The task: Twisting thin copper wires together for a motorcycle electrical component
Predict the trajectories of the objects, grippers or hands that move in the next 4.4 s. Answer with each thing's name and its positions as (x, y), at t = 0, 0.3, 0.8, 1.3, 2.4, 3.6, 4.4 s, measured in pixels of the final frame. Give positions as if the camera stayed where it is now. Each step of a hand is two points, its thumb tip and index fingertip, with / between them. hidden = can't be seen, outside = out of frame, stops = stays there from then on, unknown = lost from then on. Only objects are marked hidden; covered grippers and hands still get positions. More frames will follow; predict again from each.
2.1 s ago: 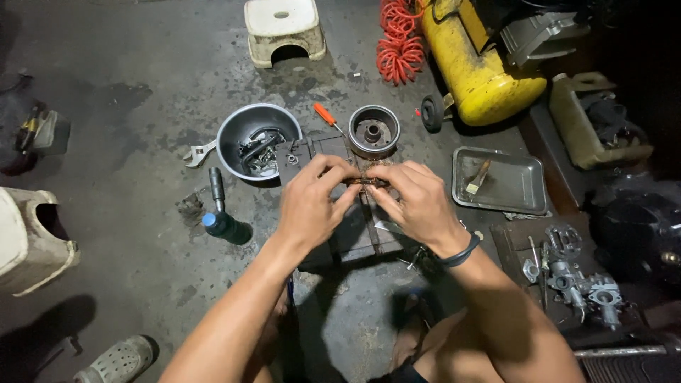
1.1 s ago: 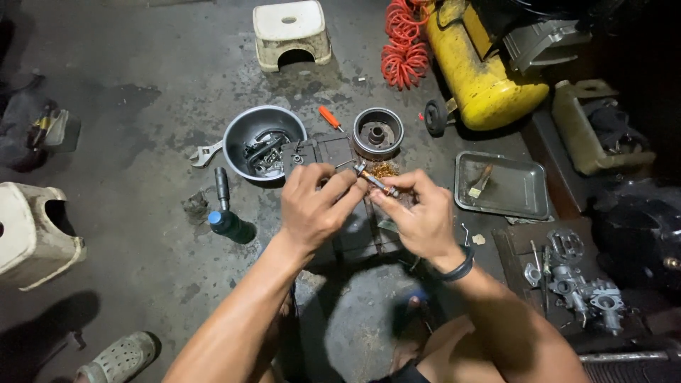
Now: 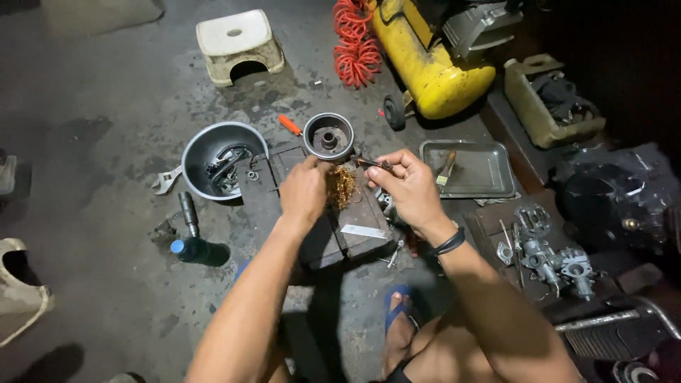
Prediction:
small metal coil core with copper winding: (375, 164) (365, 168) (312, 180) (310, 186) (320, 225) (313, 229) (319, 231)
left hand: (326, 176)/(330, 173) (312, 163)/(317, 156) (311, 176)/(307, 152) (306, 177)/(307, 162) (317, 225)/(312, 213) (288, 223)/(286, 223) (306, 227)/(296, 223)
right hand: (370, 171)/(376, 161) (361, 179)/(370, 162) (328, 193)/(315, 182) (357, 188)/(358, 185) (382, 226)/(376, 221) (350, 185)/(357, 192) (319, 225)/(330, 224)

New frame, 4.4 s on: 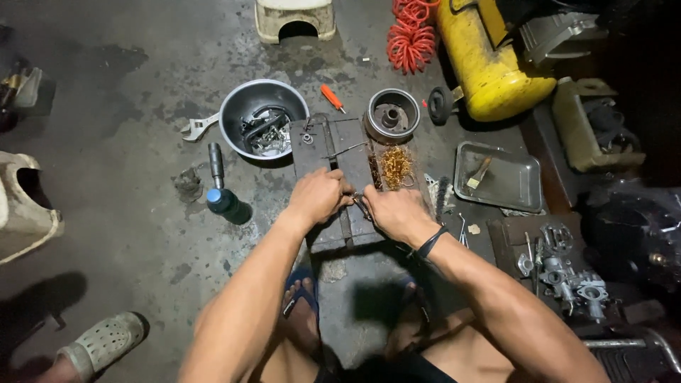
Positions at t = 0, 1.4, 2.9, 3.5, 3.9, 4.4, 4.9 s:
left hand: (352, 201)/(341, 195) (355, 200)/(348, 201) (352, 208)/(355, 201) (352, 207)/(348, 203) (353, 207)/(351, 203) (352, 209)/(350, 203) (354, 206)/(343, 203)
right hand: (366, 202)/(375, 203) (376, 213)/(374, 210) (375, 208)/(378, 212) (378, 212)/(377, 211) (383, 209)/(381, 211) (379, 209)/(376, 209) (375, 207)/(376, 209)

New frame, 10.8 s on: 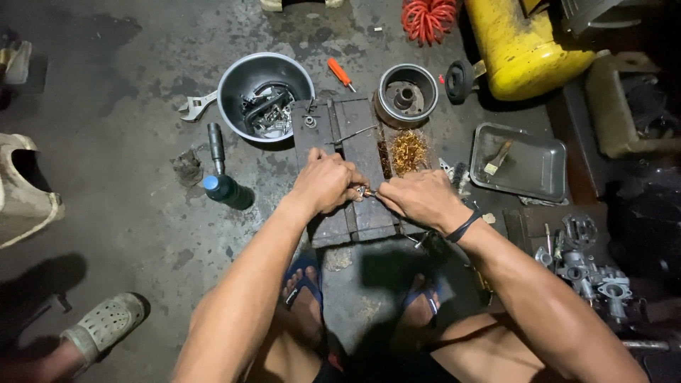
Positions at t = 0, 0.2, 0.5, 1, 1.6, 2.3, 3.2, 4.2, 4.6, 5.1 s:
small metal coil core with copper winding: (369, 194) (369, 195) (369, 194) (370, 194) (369, 194) (370, 194) (383, 187) (409, 161) (413, 160) (416, 156)
silver utility knife blade: (373, 193) (374, 196) (373, 192) (373, 192) (372, 192) (376, 193) hidden (437, 177) (442, 176) (443, 166)
left hand: (363, 199)/(363, 186) (362, 199)/(362, 187) (362, 200)/(362, 188) (364, 200)/(363, 187) (362, 200)/(362, 188) (362, 199)/(362, 187) (368, 186)/(378, 171) (404, 160)/(401, 143) (404, 158)/(407, 142) (404, 147)/(405, 135)
right hand: (382, 196)/(393, 198) (383, 199)/(393, 202) (382, 196)/(392, 195) (380, 197)/(389, 197) (380, 197)/(391, 198) (385, 194)/(389, 195) (398, 180)/(401, 171) (411, 178)/(413, 173) (415, 175)/(416, 173) (425, 164)/(414, 164)

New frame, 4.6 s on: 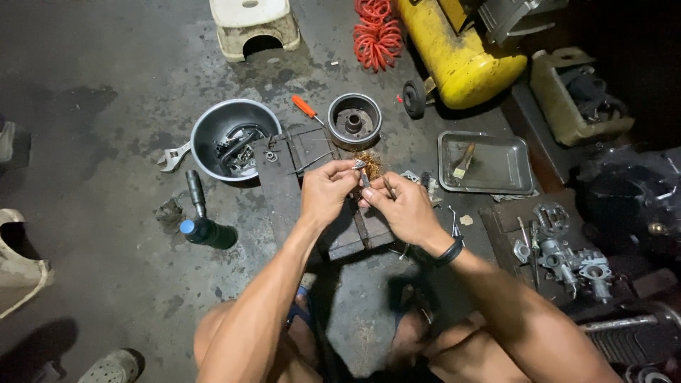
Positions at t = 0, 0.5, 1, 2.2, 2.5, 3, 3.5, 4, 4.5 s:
small metal coil core with copper winding: (364, 178) (366, 174) (389, 183) (426, 169) (422, 168) (413, 167) (406, 153) (414, 156) (432, 143)
silver utility knife blade: (389, 188) (391, 178) (404, 167) hidden hidden hidden (431, 146) (441, 148) (434, 150)
left hand: (358, 177)/(358, 162) (355, 167)/(355, 156) (371, 168)/(372, 157) (357, 171)/(352, 172) (368, 162)/(365, 163) (386, 167)/(388, 157) (374, 160)/(371, 160) (346, 149)/(349, 153) (359, 172)/(351, 168)
right hand: (365, 191)/(367, 189) (374, 180)/(365, 181) (391, 178)/(385, 186) (417, 173)/(431, 182) (409, 168)/(417, 177) (399, 168)/(408, 172) (412, 153)/(407, 161) (422, 156)/(419, 162) (438, 141)/(434, 144)

